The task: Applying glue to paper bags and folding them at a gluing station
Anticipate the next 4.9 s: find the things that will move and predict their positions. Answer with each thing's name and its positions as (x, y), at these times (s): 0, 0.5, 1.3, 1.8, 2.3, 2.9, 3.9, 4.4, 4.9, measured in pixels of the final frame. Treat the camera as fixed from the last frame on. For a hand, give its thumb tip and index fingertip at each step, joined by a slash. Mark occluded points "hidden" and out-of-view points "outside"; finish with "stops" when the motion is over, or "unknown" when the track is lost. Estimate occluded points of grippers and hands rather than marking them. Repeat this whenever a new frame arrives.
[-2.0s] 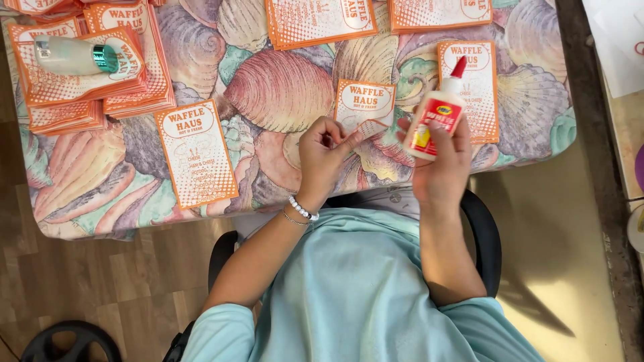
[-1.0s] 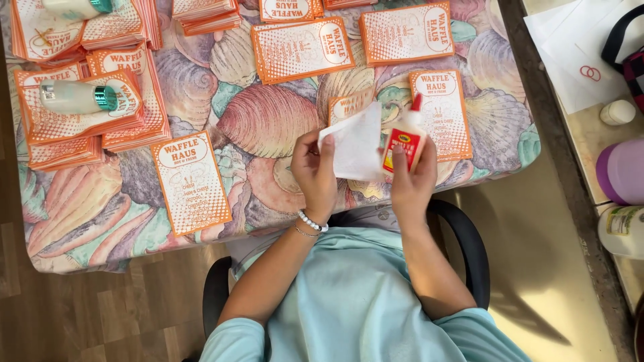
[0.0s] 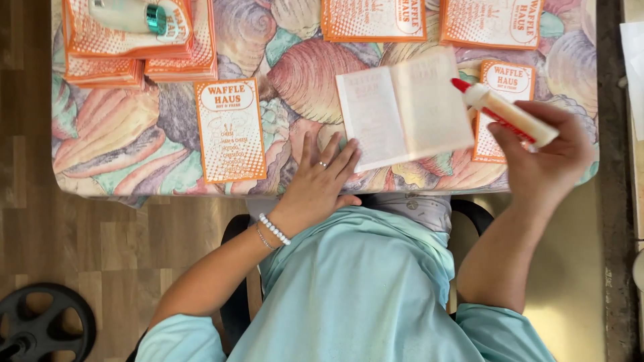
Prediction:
white glue bottle with red cap: (510, 115) (411, 153) (407, 159) (408, 158) (407, 161) (405, 165) (408, 163) (440, 153) (482, 142)
left hand: (361, 204)/(359, 152) (355, 197)/(357, 168) (354, 207)/(360, 170) (353, 207)/(361, 170) (347, 211)/(360, 171) stops
right hand: (488, 119)/(524, 106) (392, 159)/(419, 144) (395, 155)/(420, 140) (399, 152)/(422, 137) unknown

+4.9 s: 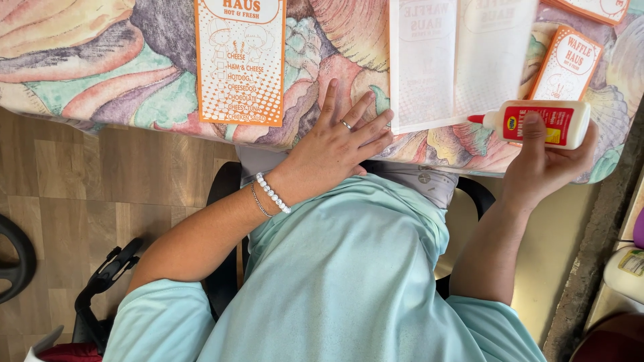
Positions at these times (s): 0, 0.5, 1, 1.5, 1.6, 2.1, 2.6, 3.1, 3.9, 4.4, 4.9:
white glue bottle with red cap: (537, 123) (571, 119) (596, 122) (459, 123) (456, 119) (457, 96) (460, 62) (461, 19) outside (643, 79) (615, 127)
orange and white Waffle Haus paper bag: (457, 58) (451, 58) (450, 63) (449, 62) (449, 61) (445, 52) (435, 40) (426, 61) (427, 48) (447, 49) (449, 71)
left hand: (364, 175)/(392, 134) (363, 176)/(393, 135) (363, 176)/(391, 134) (362, 170)/(390, 133) (362, 164)/(390, 133) (363, 171)/(388, 132) (361, 139)/(380, 129) (360, 138)/(375, 125) (361, 140)/(378, 124) outside (435, 4)/(452, 1)
right hand: (534, 112)/(566, 121) (570, 106)/(611, 111) (596, 108)/(633, 117) (452, 116)/(476, 121) (448, 113)/(471, 118) (447, 87)/(474, 89) (451, 57)/(499, 37) (452, 10)/outside outside outside (629, 135)/(639, 139)

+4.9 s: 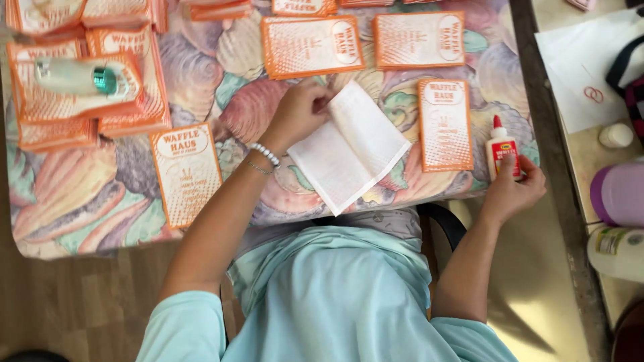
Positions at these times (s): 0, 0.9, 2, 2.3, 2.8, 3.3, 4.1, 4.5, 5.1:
white glue bottle with red cap: (502, 154) (510, 171) stops
orange and white Waffle Haus paper bag: (349, 147) (363, 202) (394, 184) (395, 193) (393, 202) (385, 204) (393, 205) (395, 184) (398, 188)
left hand: (324, 110)/(333, 107) (350, 165)/(368, 177) (361, 194)/(352, 165) (390, 172)/(386, 159) (378, 173)/(377, 164) (367, 173)/(367, 168) (361, 191)/(351, 154) (356, 169)/(353, 170) (343, 165)/(346, 160)
right hand: (513, 158)/(522, 159) (382, 194)/(385, 193) (412, 177)/(456, 135) (406, 183)/(456, 136) (420, 178)/(469, 139) (417, 179)/(466, 137) (399, 172)/(419, 133) (422, 197)/(455, 132) (454, 177)/(491, 151)

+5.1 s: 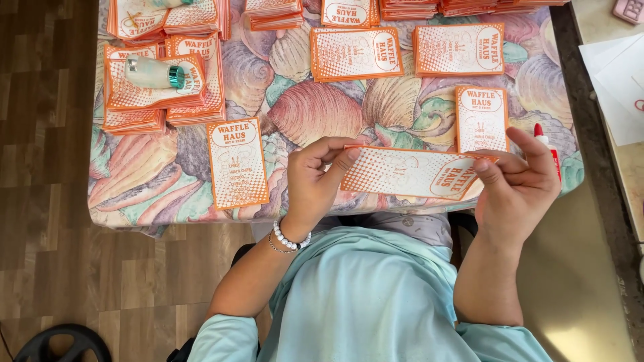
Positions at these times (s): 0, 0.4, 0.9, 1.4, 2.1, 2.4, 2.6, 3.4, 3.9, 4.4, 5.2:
orange and white Waffle Haus paper bag: (415, 174) (421, 181) (420, 185) (423, 183) (435, 180) (435, 179) (435, 176) (424, 176) (427, 172) (423, 176) (415, 170)
left hand: (357, 150)/(360, 146) (355, 159)/(355, 156) (352, 161)/(354, 158) (352, 163)/(356, 157) (330, 148)/(332, 158) (317, 142)/(324, 162) (328, 150)/(327, 146) (362, 151)/(370, 151) (370, 153)/(366, 144) (327, 135)/(336, 154) (341, 133)/(349, 157)
right hand: (474, 161)/(514, 132) (488, 159)/(532, 137) (487, 159)/(529, 135) (489, 156)/(532, 132) (497, 158)/(541, 137) (501, 155)/(541, 135) (500, 154)/(540, 134) (491, 157)/(529, 138) (489, 155)/(522, 138) (488, 151)/(504, 141) (465, 135)/(477, 126)

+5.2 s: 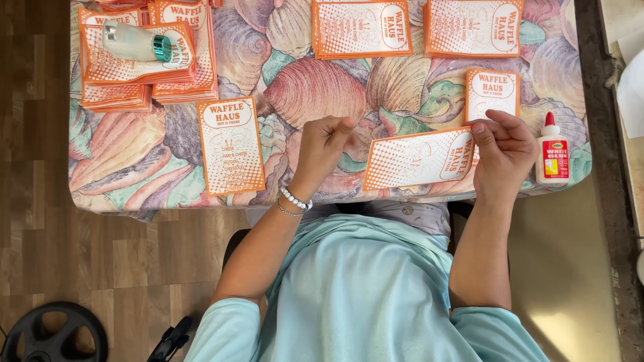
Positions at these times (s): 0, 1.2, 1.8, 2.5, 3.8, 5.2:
orange and white Waffle Haus paper bag: (421, 159) (426, 177) (423, 174) (432, 164) (417, 161) (398, 148)
left hand: (346, 118)/(352, 144) (372, 156)/(372, 152) (320, 133)/(326, 146) (339, 145)/(329, 157) (366, 147)/(373, 143) (320, 120)/(325, 111)
right hand: (476, 123)/(489, 113) (473, 156)/(523, 128) (478, 152)/(526, 126) (485, 146)/(532, 122) (440, 156)/(465, 129) (450, 127)/(505, 94)

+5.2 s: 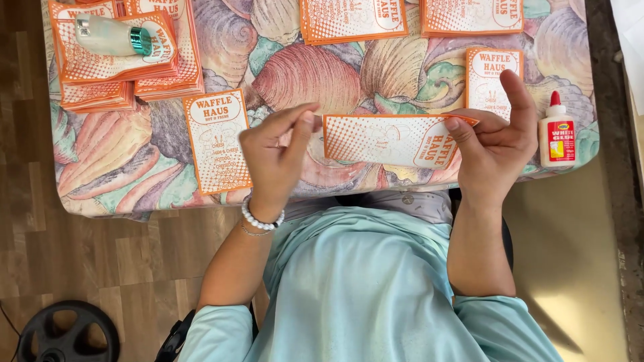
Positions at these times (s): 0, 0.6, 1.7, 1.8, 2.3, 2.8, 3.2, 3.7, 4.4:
orange and white Waffle Haus paper bag: (394, 140) (390, 119) (417, 165) (410, 184) (469, 200) (508, 175) (546, 179) (497, 153) (452, 163)
left hand: (309, 115)/(315, 106) (312, 85)/(324, 82) (377, 118)/(375, 124) (381, 128)/(378, 133) (335, 97)/(334, 129) (435, 148)/(429, 139) (401, 130)/(393, 148) (415, 147)/(414, 147) (310, 113)/(306, 131)
right hand: (449, 116)/(507, 79) (432, 96)/(454, 70) (457, 147)/(435, 106) (432, 164)/(421, 143) (491, 185)/(485, 172) (519, 143)/(519, 145) (567, 159)/(569, 161) (626, 142)/(589, 92) (502, 142)/(548, 102)

